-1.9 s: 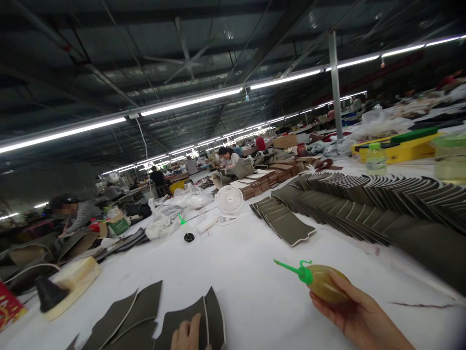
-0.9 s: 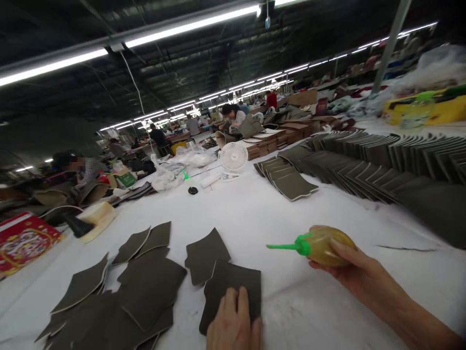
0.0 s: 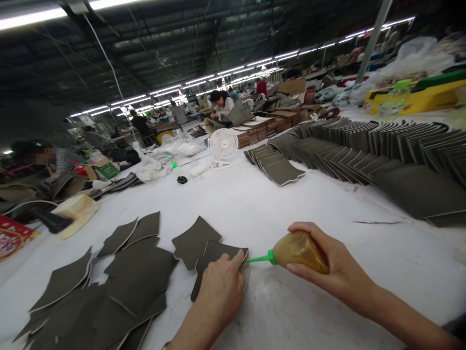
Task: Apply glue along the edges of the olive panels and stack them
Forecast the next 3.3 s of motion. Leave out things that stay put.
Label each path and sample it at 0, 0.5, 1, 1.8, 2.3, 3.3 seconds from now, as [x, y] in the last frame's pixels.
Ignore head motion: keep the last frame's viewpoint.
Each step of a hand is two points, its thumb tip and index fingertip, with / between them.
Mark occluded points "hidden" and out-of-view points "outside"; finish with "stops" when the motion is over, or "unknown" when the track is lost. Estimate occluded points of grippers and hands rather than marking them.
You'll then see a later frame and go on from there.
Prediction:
glue squeeze bottle with green nozzle: [299, 253] [289, 252] [288, 246] [292, 242] [292, 250] [295, 273]
right hand: [288, 261]/[289, 233] [279, 255]/[277, 234] [277, 252]/[280, 231] [281, 252]/[284, 231] [282, 257]/[284, 236] [285, 287]/[286, 260]

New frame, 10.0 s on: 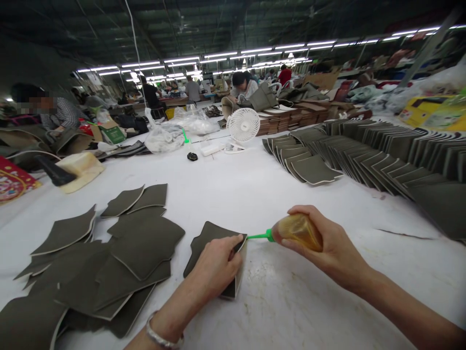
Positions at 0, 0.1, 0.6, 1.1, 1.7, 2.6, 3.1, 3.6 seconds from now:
glue squeeze bottle with green nozzle: [297, 232] [297, 237] [299, 242] [300, 249] [302, 269] [300, 242] [299, 239] [305, 284]
right hand: [284, 240]/[290, 219] [285, 241]/[289, 220] [286, 246]/[290, 225] [288, 256]/[291, 233] [290, 277]/[291, 249] [291, 247]/[296, 225] [289, 244]/[295, 224] [294, 286]/[294, 261]

